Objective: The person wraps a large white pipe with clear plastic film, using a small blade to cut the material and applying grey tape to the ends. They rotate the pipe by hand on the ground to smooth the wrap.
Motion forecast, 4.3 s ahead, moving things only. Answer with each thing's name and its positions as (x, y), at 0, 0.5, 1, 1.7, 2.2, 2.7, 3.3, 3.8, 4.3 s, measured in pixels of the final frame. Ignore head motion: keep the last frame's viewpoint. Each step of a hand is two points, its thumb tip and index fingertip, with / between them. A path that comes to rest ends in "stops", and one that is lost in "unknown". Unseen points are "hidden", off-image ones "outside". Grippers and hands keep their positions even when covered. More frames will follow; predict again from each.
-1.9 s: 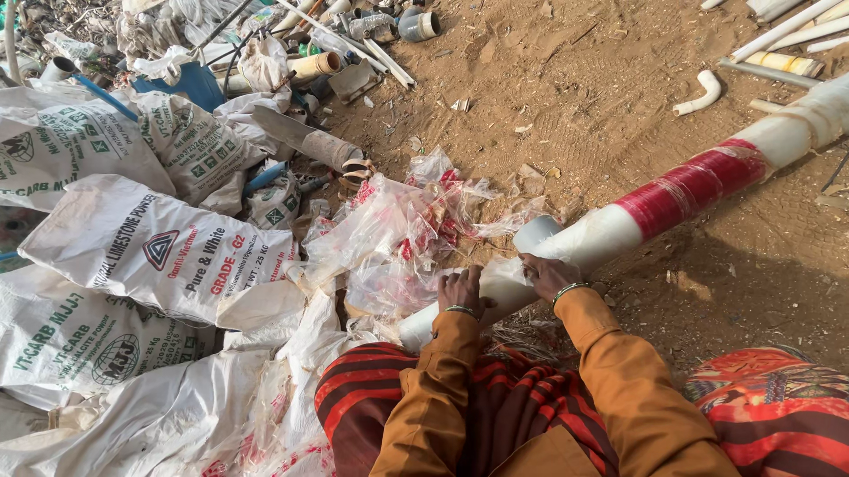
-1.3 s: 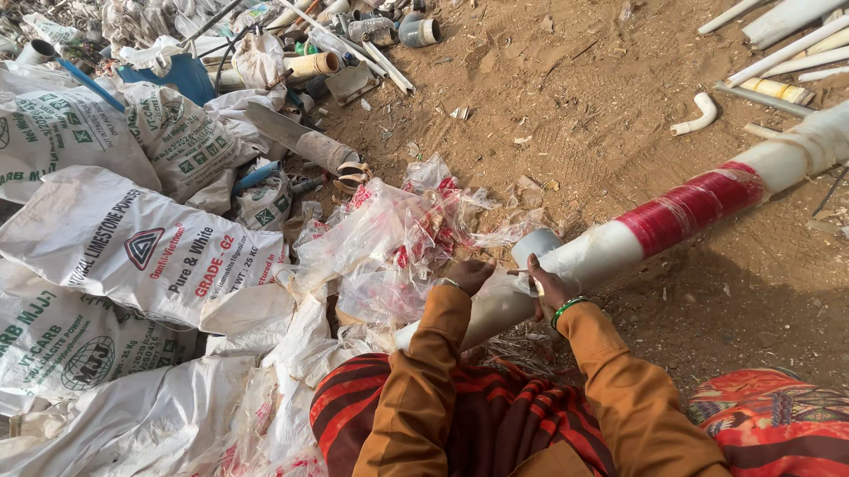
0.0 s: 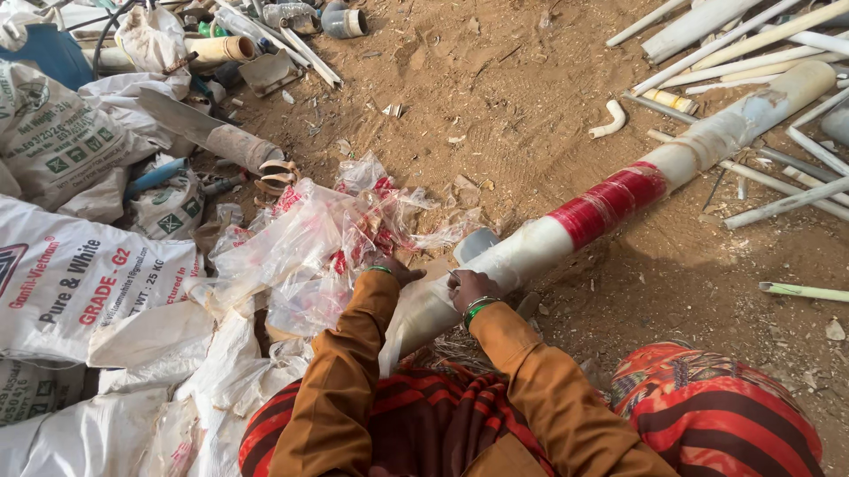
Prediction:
small blade: hidden hidden hidden hidden hidden (486, 261) (470, 275) (489, 273) (492, 277)
clear plastic film wrap: (417, 302) (421, 316) (426, 309) (403, 332) (403, 332) (403, 310) (419, 289) (416, 286) (412, 285)
left hand: (427, 272)/(410, 277) (434, 281)/(426, 283) (434, 274)/(425, 274) (494, 323)/(479, 277) (458, 290)/(463, 282) (463, 292)/(468, 289) (463, 297)/(465, 290) stops
right hand: (455, 291)/(454, 281) (444, 301)/(443, 298) (449, 313)/(446, 310) (527, 303)/(553, 279) (526, 309)/(545, 313) (496, 259)/(500, 257) (488, 269)/(490, 275) (500, 266)/(499, 267) (505, 281)/(503, 272)

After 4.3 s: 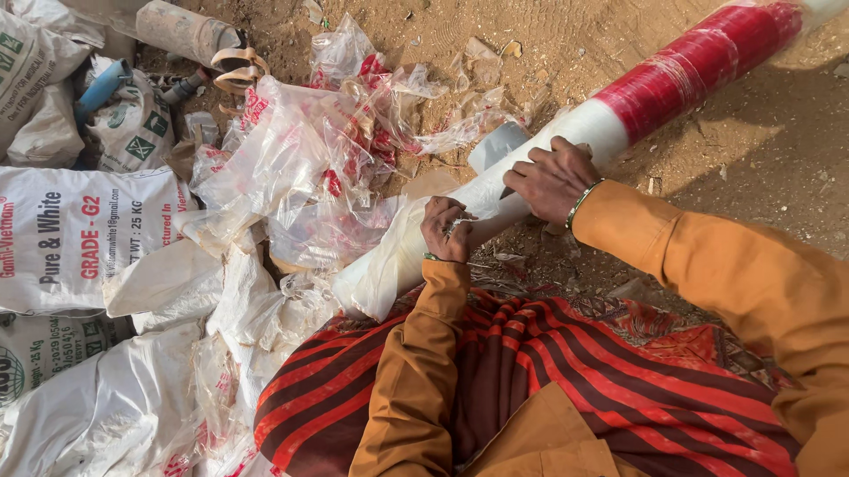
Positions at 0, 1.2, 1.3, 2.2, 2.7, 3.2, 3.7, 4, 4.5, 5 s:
large white pipe with red band: (616, 117) (624, 117) (618, 120) (621, 114) (615, 112) (614, 108) (611, 101) (608, 105) (610, 103) (612, 85)
small blade: (507, 192) (503, 182) (501, 193) (497, 183) (508, 207) (510, 194) (512, 181) (517, 171) (519, 186) hidden
clear plastic film wrap: (397, 252) (404, 262) (403, 262) (393, 239) (383, 234) (373, 233) (362, 233) (361, 238) (366, 234) (368, 235)
left hand: (470, 224)/(472, 216) (475, 201)/(478, 199) (473, 199)/(478, 194) (481, 189)/(490, 184) (482, 186)/(488, 182) (485, 183)/(491, 178) (485, 182)/(491, 177) (485, 176)/(489, 173) (486, 180)/(490, 175) (480, 182)/(484, 176)
right hand: (524, 196)/(521, 184) (511, 186)/(522, 178) (509, 188)/(517, 182) (509, 189)/(513, 183) (516, 216)/(520, 211) (534, 214)/(537, 214) (530, 205)/(530, 198) (531, 195)/(538, 184) (533, 206)/(540, 204) (537, 199)/(544, 201)

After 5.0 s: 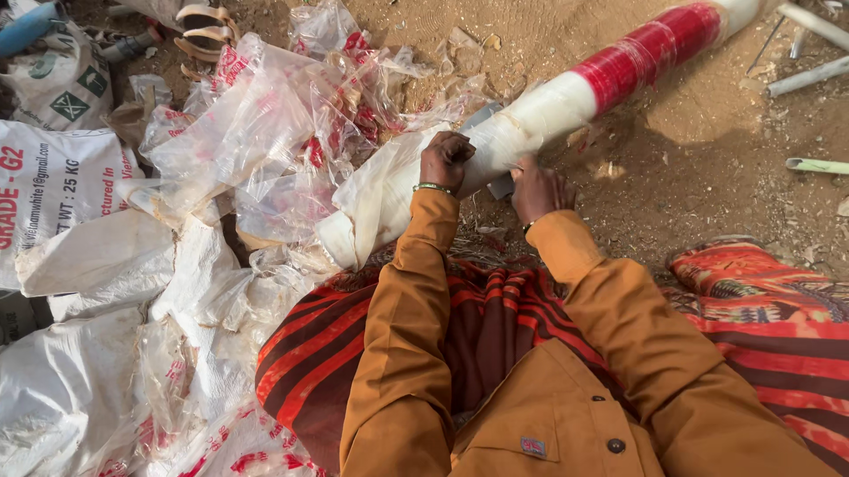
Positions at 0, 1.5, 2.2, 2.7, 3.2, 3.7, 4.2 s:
large white pipe with red band: (586, 89) (585, 114) (593, 121) (582, 124) (585, 117) stops
clear plastic film wrap: (385, 186) (392, 201) (398, 208) (374, 208) (365, 209) (375, 221) (377, 216)
left hand: (465, 169)/(470, 164) (476, 165)/(449, 186) (459, 196)/(454, 213) (444, 163)/(405, 184) (423, 184)/(400, 183) (428, 200)/(418, 203) (428, 198)/(422, 204)
right hand: (518, 186)/(523, 189) (485, 171)/(483, 149) (484, 165)/(490, 151) (476, 174)/(483, 152) (472, 172)/(491, 147) (472, 175)/(488, 147) (468, 179)/(477, 148)

